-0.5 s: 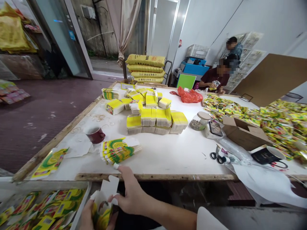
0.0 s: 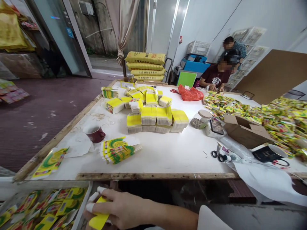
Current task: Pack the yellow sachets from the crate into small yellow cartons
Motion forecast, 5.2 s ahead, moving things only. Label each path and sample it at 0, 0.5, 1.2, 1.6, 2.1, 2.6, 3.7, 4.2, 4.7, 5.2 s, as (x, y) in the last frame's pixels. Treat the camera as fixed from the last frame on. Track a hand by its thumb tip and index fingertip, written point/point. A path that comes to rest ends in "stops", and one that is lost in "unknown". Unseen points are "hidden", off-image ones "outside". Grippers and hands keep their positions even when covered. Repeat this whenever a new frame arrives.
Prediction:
small yellow-green carton: (100, 213) (102, 208) (109, 207) outside hidden hidden hidden hidden hidden hidden
small yellow-green carton: hidden hidden (118, 147) (118, 147) (111, 157) outside (95, 202) (107, 206) (103, 212) (107, 221)
right hand: (103, 223)/(88, 215) (109, 211)/(103, 205) (113, 210)/(105, 194) (126, 149)/(125, 144) (124, 160)/(121, 155) outside/(90, 221) (111, 197)/(110, 194) (104, 206)/(111, 173) (111, 208)/(90, 204) (120, 220)/(113, 221)

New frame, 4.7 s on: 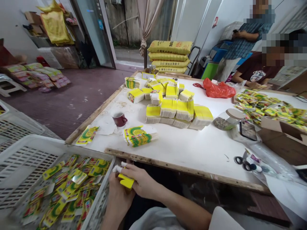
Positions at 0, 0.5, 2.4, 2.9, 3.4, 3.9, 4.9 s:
small yellow-green carton: (126, 180) (128, 187) (78, 183) hidden hidden hidden hidden
small yellow-green carton: (138, 133) (138, 133) (138, 132) (96, 189) (117, 175) (128, 175) (128, 182)
left hand: (132, 183)/(121, 170) (132, 193)/(127, 178) (99, 183)/(88, 182) (76, 199)/(107, 177) (98, 185)/(104, 178) (136, 183)/(123, 169) (134, 184)/(121, 171)
right hand: (130, 179)/(116, 171) (137, 190)/(131, 189) (144, 134)/(145, 131) (111, 205)/(116, 181) (136, 170)/(128, 170) (132, 171)/(135, 151) (134, 178)/(121, 172)

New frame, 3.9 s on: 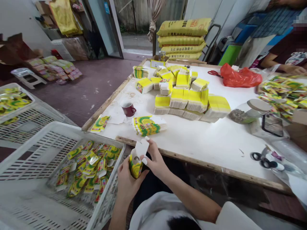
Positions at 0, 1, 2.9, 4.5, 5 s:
small yellow-green carton: (137, 161) (137, 167) (97, 163) hidden hidden
small yellow-green carton: (147, 123) (147, 123) (147, 123) (126, 168) (128, 167)
left hand: (145, 169)/(133, 156) (142, 169)/(131, 158) (111, 164)/(92, 161) (120, 169)/(124, 159) (122, 164)/(127, 160)
right hand: (141, 158)/(144, 140) (143, 165)/(131, 159) (152, 125)/(152, 119) (140, 169)/(135, 165) (142, 164)/(140, 168)

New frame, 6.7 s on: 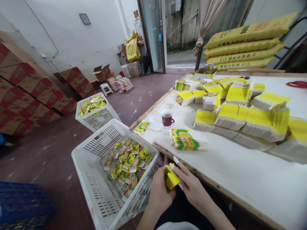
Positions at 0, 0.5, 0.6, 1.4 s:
left hand: (173, 189)/(170, 169) (174, 192)/(174, 172) (173, 187)/(172, 169) (176, 180)/(167, 165)
right hand: (179, 181)/(168, 169) (181, 186)/(172, 179) (176, 185)/(169, 167) (189, 139)/(192, 135)

